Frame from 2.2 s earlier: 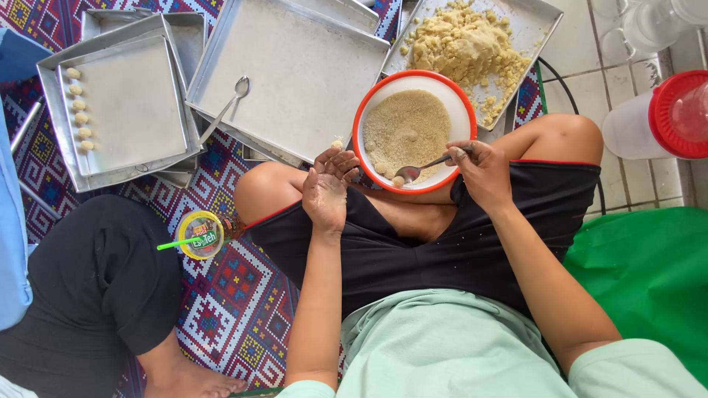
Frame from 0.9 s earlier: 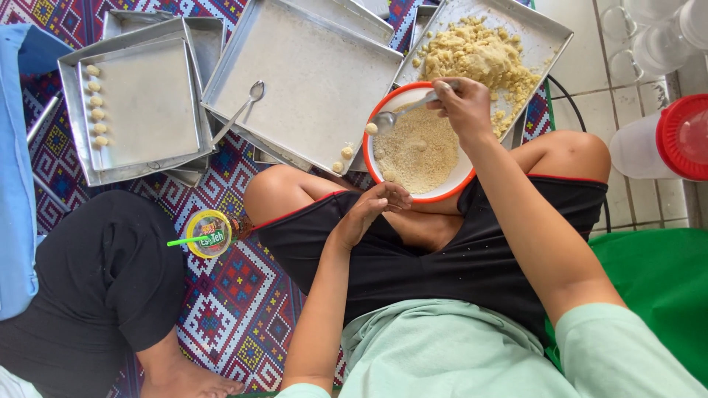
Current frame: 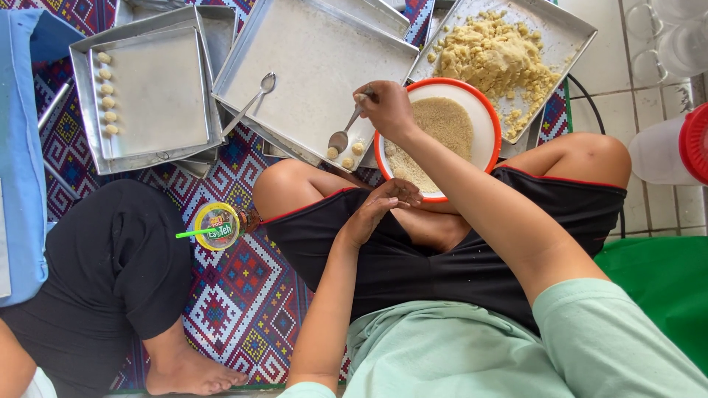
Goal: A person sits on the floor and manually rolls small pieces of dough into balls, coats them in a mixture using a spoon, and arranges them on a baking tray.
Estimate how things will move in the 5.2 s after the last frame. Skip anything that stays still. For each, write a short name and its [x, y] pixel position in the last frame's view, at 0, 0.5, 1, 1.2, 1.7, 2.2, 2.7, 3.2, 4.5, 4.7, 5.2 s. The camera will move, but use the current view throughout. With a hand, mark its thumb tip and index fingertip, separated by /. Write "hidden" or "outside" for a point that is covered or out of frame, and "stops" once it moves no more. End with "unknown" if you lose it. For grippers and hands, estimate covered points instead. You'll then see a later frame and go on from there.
metal spoon: [351, 122] [348, 118] [356, 112] [389, 101] [444, 143] [440, 142] [436, 149] [437, 158] [439, 144] [422, 122] [354, 119]
small dough ball: hidden hidden hidden hidden hidden [396, 156] [397, 167] [398, 167] [396, 148] [382, 129] [325, 142]
left hand: [399, 197]/[418, 189] [398, 198]/[417, 187] [396, 204]/[416, 191] [396, 204]/[416, 191] [410, 222]/[433, 216] [415, 221]/[436, 215] [403, 193]/[414, 190] [362, 167]/[374, 148] [374, 173]/[383, 161] [396, 186]/[398, 172] [402, 190]/[400, 174]
right hand: [359, 96]/[356, 95] [355, 100]/[346, 96] [364, 90]/[360, 85] [411, 78]/[407, 73] [472, 133]/[465, 127] [464, 133]/[458, 126] [459, 138]/[454, 131] [460, 153]/[455, 146] [476, 136]/[472, 130] [461, 108]/[458, 103] [374, 99]/[370, 97]

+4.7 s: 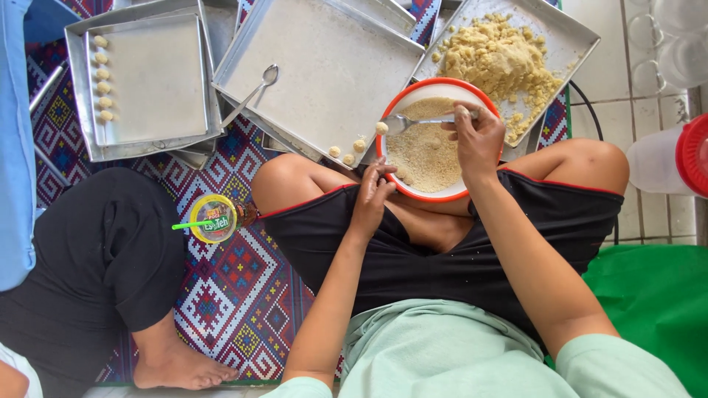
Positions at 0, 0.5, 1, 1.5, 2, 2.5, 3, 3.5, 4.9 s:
metal spoon: [423, 122] [354, 117] [348, 118] [352, 119] [357, 124] [358, 122] [426, 103] [446, 160] [441, 164]
small dough ball: [382, 127] [324, 138] [323, 143] stops
left hand: [394, 185]/[396, 171] [400, 189]/[398, 173] [402, 189]/[399, 173] [403, 188]/[399, 172] [400, 189]/[398, 172] [401, 189]/[399, 171] [394, 190]/[396, 173] [401, 188]/[400, 171] [368, 173]/[378, 157]
right hand: [462, 109]/[459, 103] [375, 97]/[371, 95] [359, 104]/[355, 97] [367, 103]/[363, 97] [369, 108]/[363, 101] [369, 109]/[363, 101] [465, 87]/[461, 79] [471, 153]/[463, 146] [472, 153]/[467, 146]

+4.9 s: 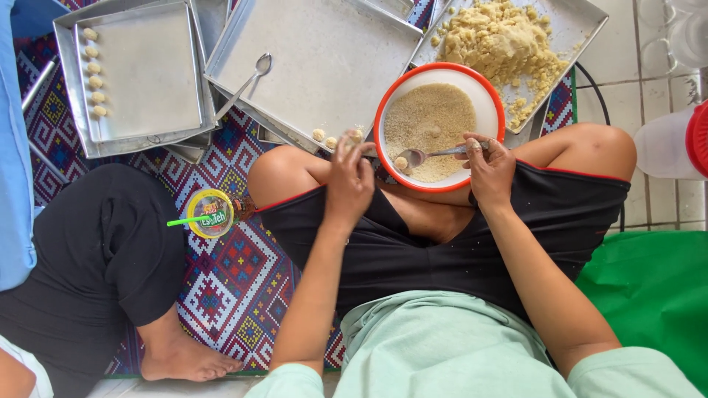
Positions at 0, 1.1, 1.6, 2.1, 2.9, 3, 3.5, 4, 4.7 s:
metal spoon: [440, 153] [440, 154] [441, 153] [442, 153] [443, 153] [443, 152] [445, 144] [384, 103] [328, 102]
small dough ball: [400, 163] [399, 162] [399, 163] [400, 162] [401, 160] [401, 160] [402, 150] [344, 116] [307, 124]
left hand: [364, 164]/[374, 147] [331, 158]/[333, 143] [334, 162]/[340, 155] [314, 150]/[322, 139] [309, 141]/[317, 131] [308, 140]/[317, 128] [300, 136]/[311, 117] [394, 214]/[415, 203] [401, 216]/[416, 201]
right hand: [472, 140]/[467, 134] [470, 142]/[465, 135] [470, 141]/[466, 135] [472, 141]/[466, 135] [475, 140]/[470, 134] [476, 139]/[471, 133] [481, 132]/[476, 126] [417, 81]/[412, 77] [342, 80]/[337, 78]

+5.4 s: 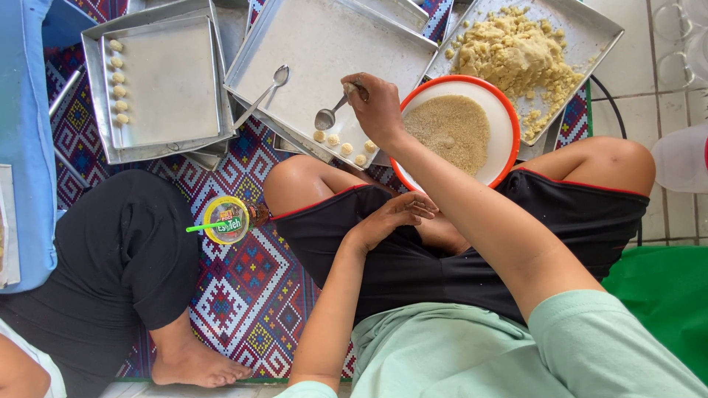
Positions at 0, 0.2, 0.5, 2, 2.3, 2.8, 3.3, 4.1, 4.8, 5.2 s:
metal spoon: [340, 104] [348, 102] [352, 110] [496, 139] [496, 144] [489, 150] [484, 154] [483, 157] stops
small dough ball: [449, 139] [449, 139] [449, 139] [449, 139] [448, 144] [440, 156] [444, 160] [445, 165] [435, 169] [432, 174]
left hand: [419, 221]/[433, 205] [418, 218]/[434, 206] [416, 218]/[432, 205] [417, 203]/[426, 197] [416, 204]/[425, 197] [415, 203]/[424, 195] [415, 203]/[424, 195] stops
right hand: [350, 86]/[343, 83] [358, 87]/[351, 77] [362, 94]/[354, 86] [531, 132]/[524, 125] [523, 140]/[516, 131] [521, 143]/[514, 135] [518, 145]/[510, 138] stops

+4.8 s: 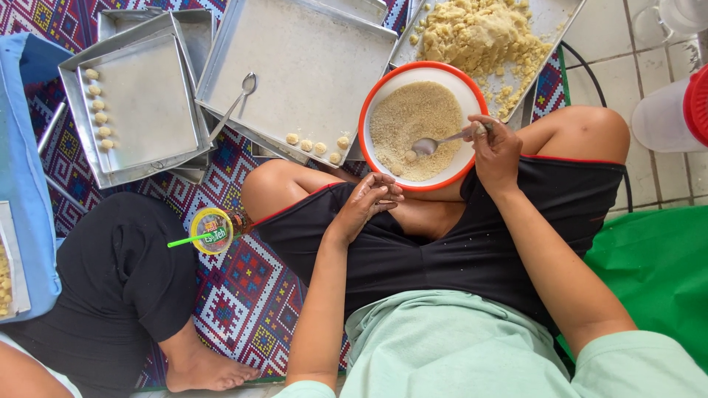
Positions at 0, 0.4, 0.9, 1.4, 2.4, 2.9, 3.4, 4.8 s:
metal spoon: [448, 139] [447, 140] [447, 142] [447, 145] [446, 145] [449, 140] [410, 100] [444, 159]
small dough ball: [410, 156] [408, 161] [406, 162] [410, 163] [411, 163] [412, 155] [368, 120] [412, 178]
left hand: [386, 186]/[392, 180] [386, 187]/[392, 181] [385, 186]/[392, 181] [384, 186]/[391, 180] [320, 155]/[315, 148] [374, 166]/[369, 159] [404, 188]/[401, 186] [391, 177]/[389, 172]
right hand: [478, 123]/[471, 118] [482, 122]/[474, 117] [480, 121]/[473, 117] [476, 123]/[470, 118] [476, 124]/[470, 119] [482, 118]/[475, 114] [446, 73]/[440, 66] [467, 151]/[462, 144]

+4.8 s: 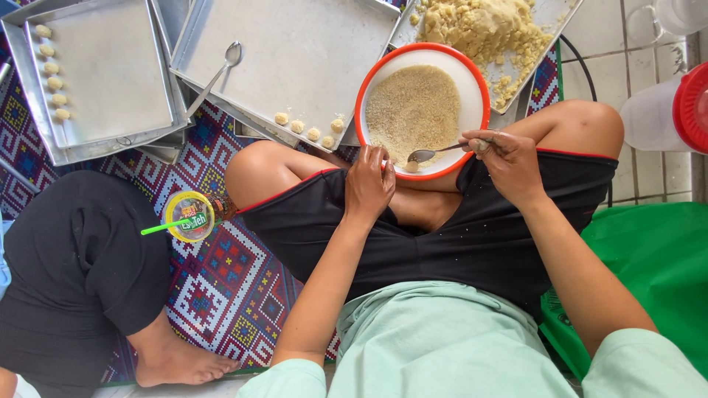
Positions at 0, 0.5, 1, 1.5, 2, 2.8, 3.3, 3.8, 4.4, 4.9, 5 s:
metal spoon: [446, 148] [449, 148] [447, 145] [414, 93] [351, 76] [337, 74] [337, 75] [345, 78] [376, 70] [430, 130] [428, 132]
small dough ball: [412, 167] [415, 167] [411, 167] [372, 117] [328, 109] [322, 114] stops
right hand: [469, 140]/[464, 133] [471, 138]/[466, 131] [479, 121]/[472, 116] [450, 62]/[446, 57] [366, 40]/[363, 38] [339, 46]/[334, 37] [344, 42]/[337, 34] [352, 46]/[346, 37] [397, 35]/[391, 26] [451, 112]/[443, 104] [451, 115]/[441, 107]

